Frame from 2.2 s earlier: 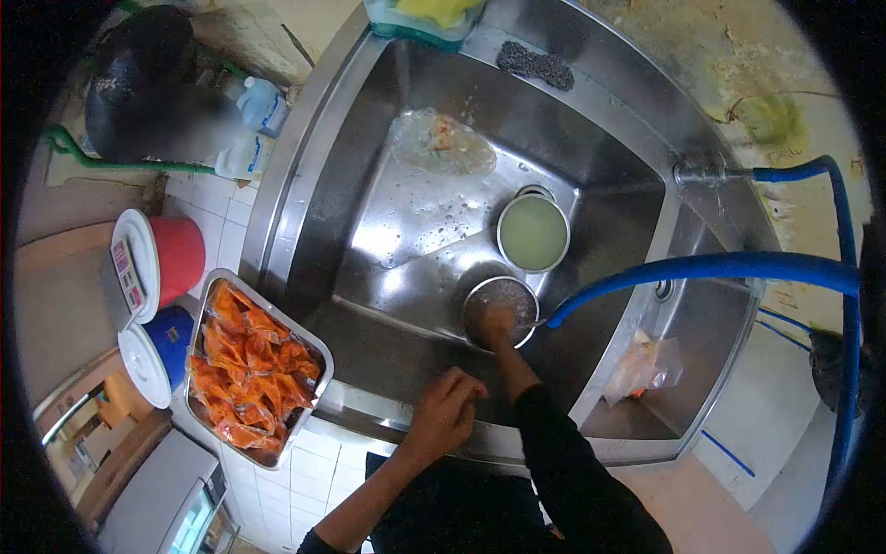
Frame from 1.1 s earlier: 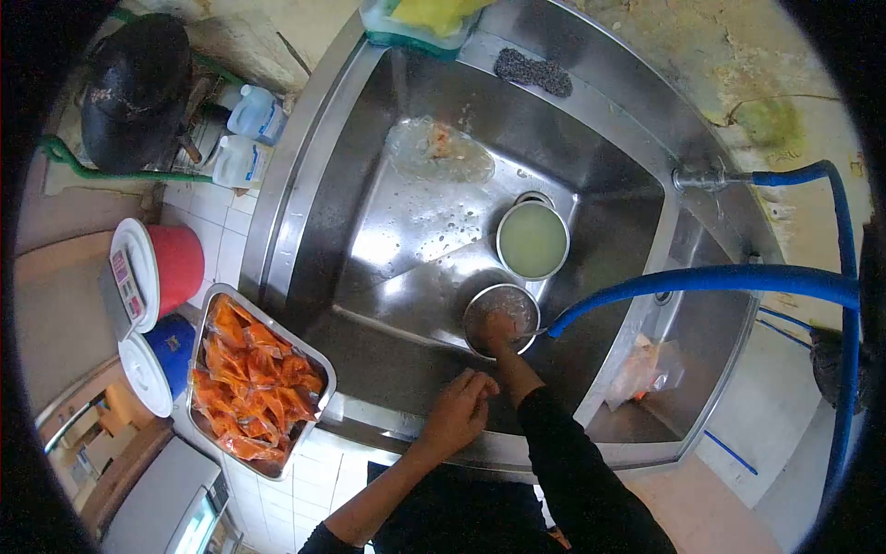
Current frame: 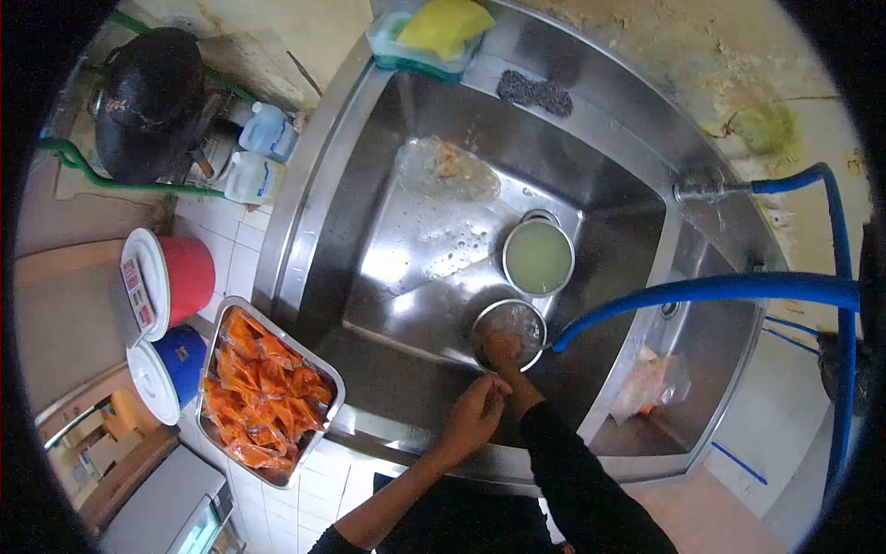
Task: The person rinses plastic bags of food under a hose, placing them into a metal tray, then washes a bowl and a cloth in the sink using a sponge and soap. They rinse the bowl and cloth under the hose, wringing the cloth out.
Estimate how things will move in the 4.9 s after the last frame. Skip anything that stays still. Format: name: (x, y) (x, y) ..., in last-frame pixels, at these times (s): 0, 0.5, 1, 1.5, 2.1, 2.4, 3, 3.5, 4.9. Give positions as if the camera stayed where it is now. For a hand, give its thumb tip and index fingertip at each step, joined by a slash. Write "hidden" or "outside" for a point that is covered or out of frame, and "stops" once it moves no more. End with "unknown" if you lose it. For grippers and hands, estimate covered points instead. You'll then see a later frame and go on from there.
dark purple cloth: (498, 334) (515, 333) (509, 331) (503, 340) (520, 338) (523, 341) (501, 337) (531, 372) (464, 346)
yellow sponge: (446, 26) (446, 26) (466, 16) (576, 106) stops
plastic soap tub with green pad: (419, 48) (419, 48) (419, 48) (419, 48) (419, 48) (424, 43) (422, 44) (433, 147) (405, 227)
left hand: (500, 391)/(505, 383) (443, 39)/(383, 23) (450, 28)/outside (559, 119)/(579, 72) (491, 65)/(458, 68) (410, 39)/(413, 57) (415, 45)/(405, 63) (420, 163)/(421, 173) (451, 322)/(463, 329)
right hand: (486, 337)/(492, 331) (534, 344)/(539, 338) (509, 341)/(514, 327) (498, 346)/(502, 334) (538, 358)/(539, 348) (549, 368)/(549, 360) (489, 336)/(498, 334) (551, 376)/(546, 379) (487, 358)/(495, 349)

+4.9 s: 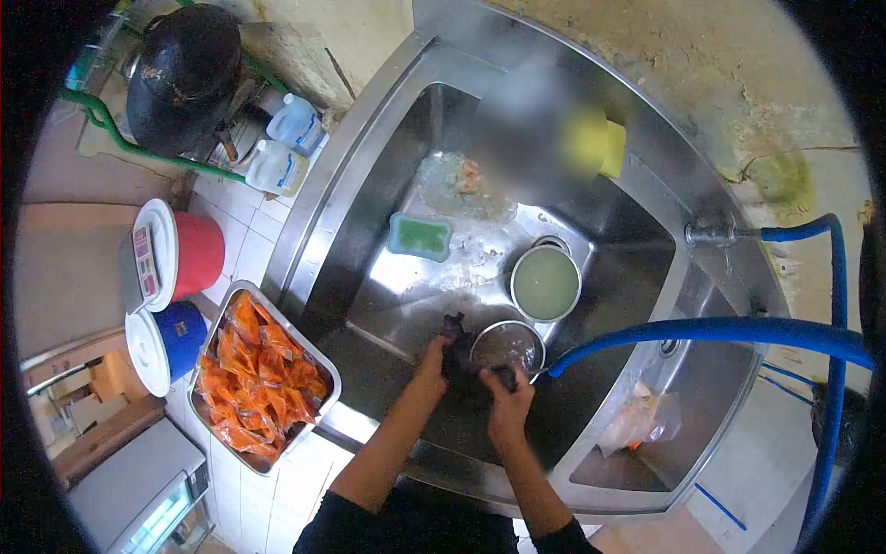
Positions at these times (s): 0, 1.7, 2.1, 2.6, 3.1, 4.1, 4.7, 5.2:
dark purple cloth: (462, 360) hidden hidden (430, 376) (396, 374) (433, 331) (423, 234) (415, 230)
steel bowl: (507, 355) (507, 355) (507, 355) (507, 355) (498, 361) (500, 376) (510, 370) (510, 370)
left hand: (453, 336)/(464, 343) (438, 340)/(450, 343) (474, 425)/(472, 423) (474, 396)/(471, 386) (456, 379)/(439, 376) (441, 343)/(425, 320) (402, 271)/(385, 265) (449, 322)/(447, 317)
right hand: (484, 375)/(492, 367) (434, 360)/(434, 340) (406, 356)/(403, 357) (434, 328)/(440, 322) (501, 387)/(500, 368) (530, 361)/(531, 355) (458, 302)/(459, 281) (424, 240)/(419, 232)

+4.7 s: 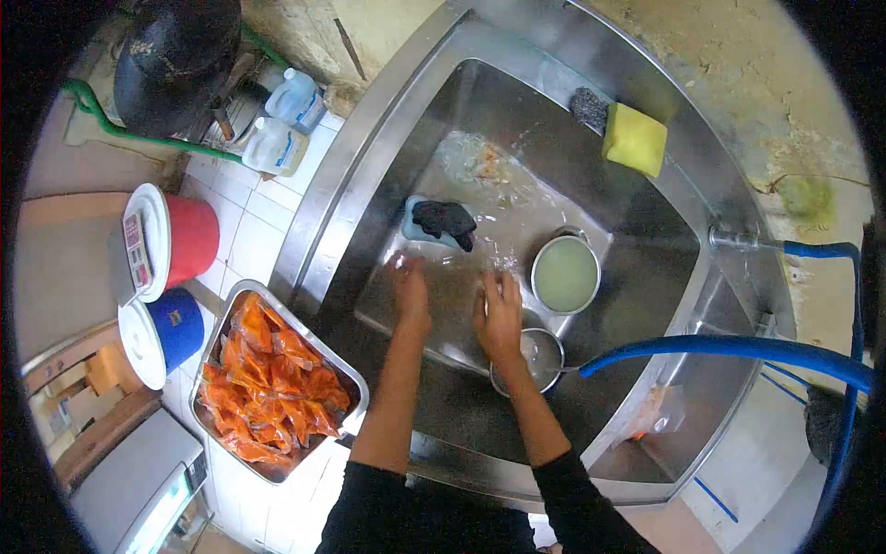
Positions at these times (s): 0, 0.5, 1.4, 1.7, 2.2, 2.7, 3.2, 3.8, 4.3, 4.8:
dark purple cloth: (444, 222) (432, 215) (448, 256) (465, 320) (444, 307) (467, 313) (454, 326) (442, 330) (483, 329) (472, 309)
left hand: (422, 262)/(402, 254) (470, 316)/(468, 310) (428, 284)/(451, 285) (439, 290)/(459, 288) (433, 306)/(444, 309) (444, 297)/(455, 298) (441, 294)/(452, 287) (435, 305)/(445, 313) (454, 290)/(462, 289) (462, 302)/(468, 312)
right hand: (485, 297)/(486, 275) (442, 227)/(436, 218) (465, 272)/(467, 261) (489, 312)/(482, 305) (445, 294)/(457, 305) (479, 280)/(476, 282) (460, 298)/(462, 302) (456, 311)/(457, 325) (486, 312)/(485, 309) (476, 294)/(475, 307)

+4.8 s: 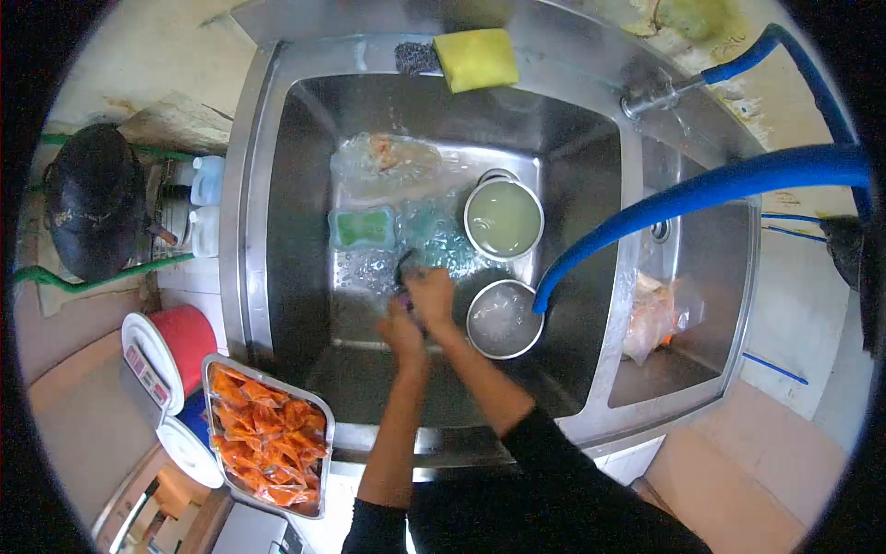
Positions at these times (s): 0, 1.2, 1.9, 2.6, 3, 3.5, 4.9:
dark purple cloth: (407, 294) (459, 331) (491, 316) (522, 300) (495, 288) (496, 300) (517, 314)
left hand: (394, 291)/(408, 298) (436, 304)/(447, 319) (530, 266)/(530, 274) (501, 281)/(498, 282) (515, 300)/(510, 289) (519, 297)/(524, 299) (511, 297)/(527, 288)
right hand: (403, 279)/(412, 291) (449, 316)/(456, 328) (530, 269)/(527, 271) (528, 278)/(532, 294) (517, 284)/(522, 284) (532, 346)/(539, 368) (515, 311)/(520, 309)

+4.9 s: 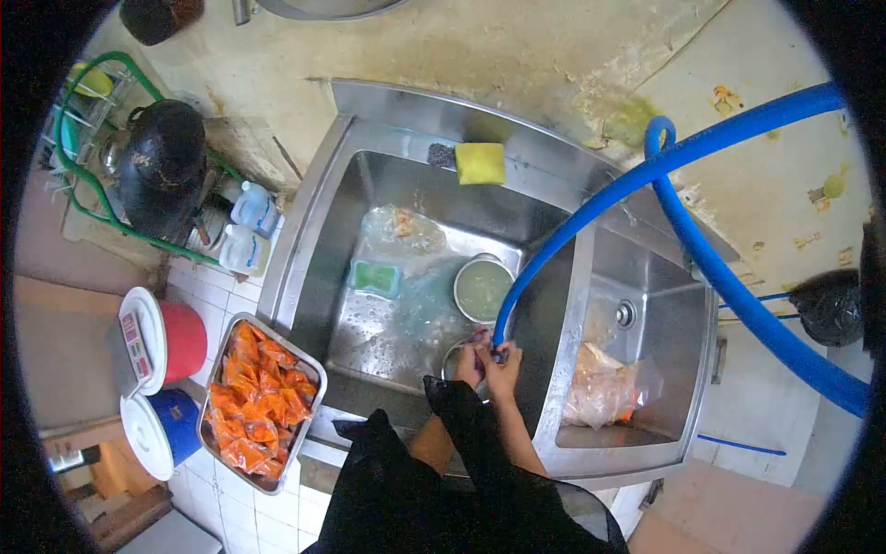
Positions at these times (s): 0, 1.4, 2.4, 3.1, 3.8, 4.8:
dark purple cloth: (483, 352) (478, 342) (482, 361) (479, 364) (471, 371) (473, 370)
left hand: (480, 338)/(493, 334) (474, 335)/(477, 327) (491, 371)/(482, 360) (473, 350)/(473, 346) (479, 373)/(474, 345) (471, 369)/(467, 370)
right hand: (481, 348)/(486, 348) (488, 349)/(496, 341) (512, 322)/(506, 340) (475, 391)/(487, 364) (477, 389)/(471, 353) (495, 340)/(489, 343)

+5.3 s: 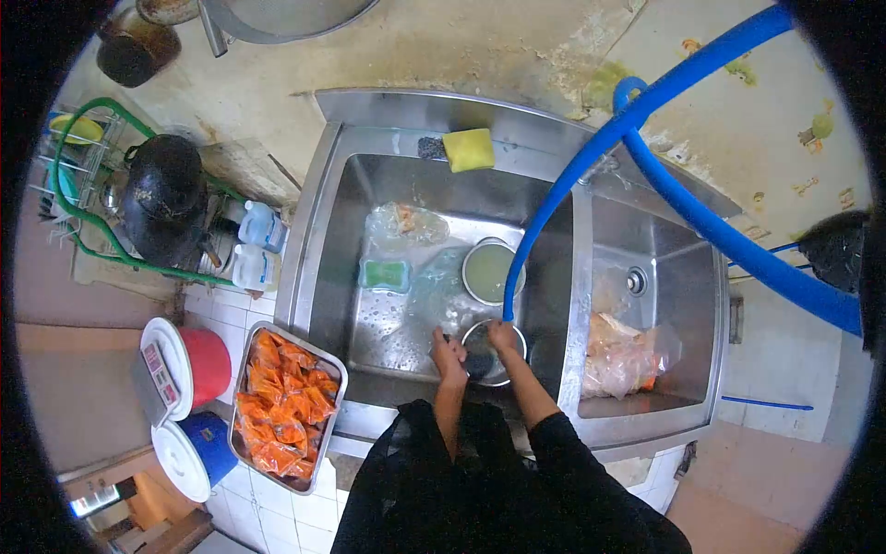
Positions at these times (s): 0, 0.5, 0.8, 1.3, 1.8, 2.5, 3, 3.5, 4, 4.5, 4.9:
dark purple cloth: (468, 360) (411, 358) (407, 357) (431, 352) (425, 305) (382, 276) (386, 277) (396, 282) (395, 282) (391, 279) (388, 274)
left hand: (437, 327)/(448, 343) (409, 342)/(419, 356) (409, 343)/(415, 353) (412, 334)/(418, 334) (414, 318)/(394, 314) (426, 345)/(427, 343) (351, 430)/(351, 421) (297, 553)/(279, 531) unknown
right hand: (489, 321)/(491, 322) (483, 342)/(476, 321) (464, 336)/(458, 319) (508, 343)/(512, 316) (428, 314)/(431, 293) (388, 278)/(388, 276) (390, 284)/(384, 277) (408, 292)/(395, 282) (396, 282)/(400, 283) (395, 284)/(397, 286) (402, 273)/(398, 268)

